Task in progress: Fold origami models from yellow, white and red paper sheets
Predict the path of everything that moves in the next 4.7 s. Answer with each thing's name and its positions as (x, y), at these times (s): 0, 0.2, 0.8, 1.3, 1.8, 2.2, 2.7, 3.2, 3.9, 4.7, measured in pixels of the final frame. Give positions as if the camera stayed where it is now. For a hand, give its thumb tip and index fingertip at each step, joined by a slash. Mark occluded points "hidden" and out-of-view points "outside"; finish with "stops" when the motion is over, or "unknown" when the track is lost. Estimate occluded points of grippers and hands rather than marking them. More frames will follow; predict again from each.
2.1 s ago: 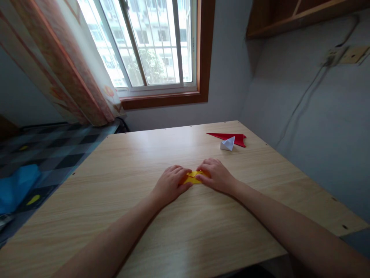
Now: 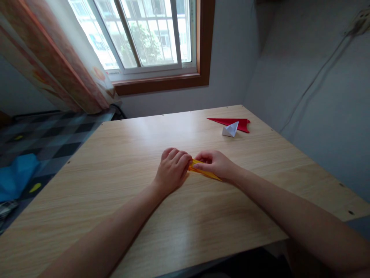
yellow folded origami paper: (194, 165) (192, 164) (194, 150) (192, 154) (191, 156) stops
left hand: (191, 166)/(191, 163) (187, 161)/(192, 155) (190, 155)/(194, 151) (193, 159)/(194, 159) (192, 158)/(192, 158) (192, 158)/(192, 158) (193, 159)/(193, 156) (191, 162)/(193, 158) (194, 158)/(193, 160) (190, 155)/(191, 164)
right hand: (194, 166)/(194, 167) (195, 161)/(196, 166) (198, 152)/(197, 152) (196, 155)/(196, 154) (196, 152)/(195, 156) (193, 158)/(198, 154) (194, 156)/(195, 156) (192, 159)/(194, 157) (190, 163)/(194, 158) (190, 161)/(194, 158)

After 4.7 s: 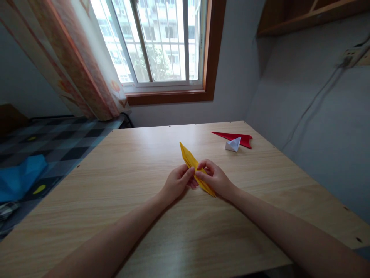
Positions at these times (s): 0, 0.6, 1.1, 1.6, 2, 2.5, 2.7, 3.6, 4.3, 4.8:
yellow folded origami paper: (195, 168) (195, 168) (195, 169) (196, 168) (195, 171) (196, 173) (195, 174) (200, 176) (202, 174) (202, 167)
left hand: (196, 167)/(196, 175) (197, 167)/(196, 174) (197, 169)/(198, 172) (198, 171)/(198, 169) (198, 171)/(198, 171) (202, 176)/(202, 174) (201, 175)/(201, 175) (204, 180)/(203, 186) (204, 181)/(202, 187) (204, 179)/(203, 180)
right hand: (196, 173)/(199, 170) (196, 171)/(199, 170) (200, 167)/(199, 168) (200, 167)/(198, 169) (199, 168)/(197, 172) (197, 169)/(199, 169) (197, 169)/(202, 165) (200, 167)/(199, 167) (206, 158)/(204, 164) (203, 160)/(206, 169)

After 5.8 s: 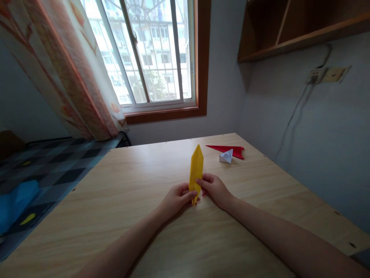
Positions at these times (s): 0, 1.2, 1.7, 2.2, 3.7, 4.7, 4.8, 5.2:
yellow folded origami paper: (196, 175) (198, 170) (193, 178) (196, 185) (199, 198) (193, 180) stops
left hand: (199, 193)/(199, 193) (203, 196)/(198, 205) (193, 183)/(192, 189) (195, 184)/(195, 191) (199, 191)/(201, 201) (195, 186)/(197, 186) stops
right hand: (195, 180)/(195, 183) (200, 171)/(200, 177) (195, 180)/(196, 185) (195, 180)/(196, 186) (202, 171)/(201, 181) (197, 180)/(200, 172) (197, 181)/(199, 173) (196, 183)/(197, 175)

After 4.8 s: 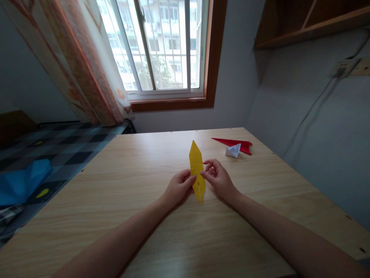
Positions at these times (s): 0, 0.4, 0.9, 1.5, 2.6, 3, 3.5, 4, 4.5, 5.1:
left hand: (199, 177)/(201, 178) (200, 179)/(201, 179) (201, 179)/(201, 180) (203, 180)/(203, 182) (197, 178)/(202, 177) (196, 172)/(201, 176) (200, 178)/(203, 177) (199, 177)/(198, 175) (197, 174)/(194, 178) (195, 172)/(193, 180)
right hand: (201, 172)/(203, 164) (201, 174)/(201, 167) (201, 174)/(202, 171) (200, 175)/(199, 168) (204, 177)/(196, 177) (204, 179)/(194, 178) (204, 167)/(204, 167) (200, 171)/(203, 178) (198, 173)/(201, 180) (198, 173)/(200, 178)

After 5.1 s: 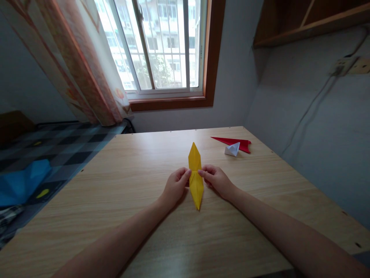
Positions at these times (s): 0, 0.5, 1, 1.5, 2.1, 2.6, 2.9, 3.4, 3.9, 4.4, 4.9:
yellow folded origami paper: (195, 175) (210, 158) (198, 180) (197, 181) (194, 165) (195, 165) (196, 166) (195, 165) (196, 166) (197, 170) (196, 172)
left hand: (194, 171)/(192, 179) (190, 167)/(192, 169) (193, 169)/(198, 173) (195, 173)/(196, 175) (196, 174)/(194, 168) (198, 175)/(196, 169) (197, 175)/(196, 170) (200, 177)/(197, 173) (198, 175)/(197, 177) (197, 172)/(198, 177) (196, 172)/(198, 180)
right hand: (198, 172)/(199, 177) (212, 159)/(210, 158) (204, 174)/(198, 171) (204, 181)/(194, 177) (200, 176)/(197, 175) (199, 174)/(201, 175) (200, 173)/(204, 174) (200, 173)/(205, 173) (199, 173)/(200, 168) (198, 175)/(202, 178) (198, 176)/(203, 180)

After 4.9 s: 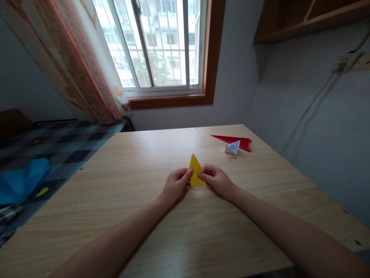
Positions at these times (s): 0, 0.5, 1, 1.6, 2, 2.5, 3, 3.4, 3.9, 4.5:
yellow folded origami paper: (195, 171) (197, 169) (194, 165) (195, 162) (196, 161) (198, 165) (194, 165) (195, 162) (194, 161) (198, 164)
right hand: (198, 175)/(202, 178) (198, 172)/(203, 176) (198, 174)/(203, 178) (197, 174)/(201, 179) (198, 173)/(202, 177) (201, 168)/(201, 174) (197, 174)/(198, 179) (198, 173)/(202, 178) (200, 169)/(199, 171) (199, 173)/(200, 172)

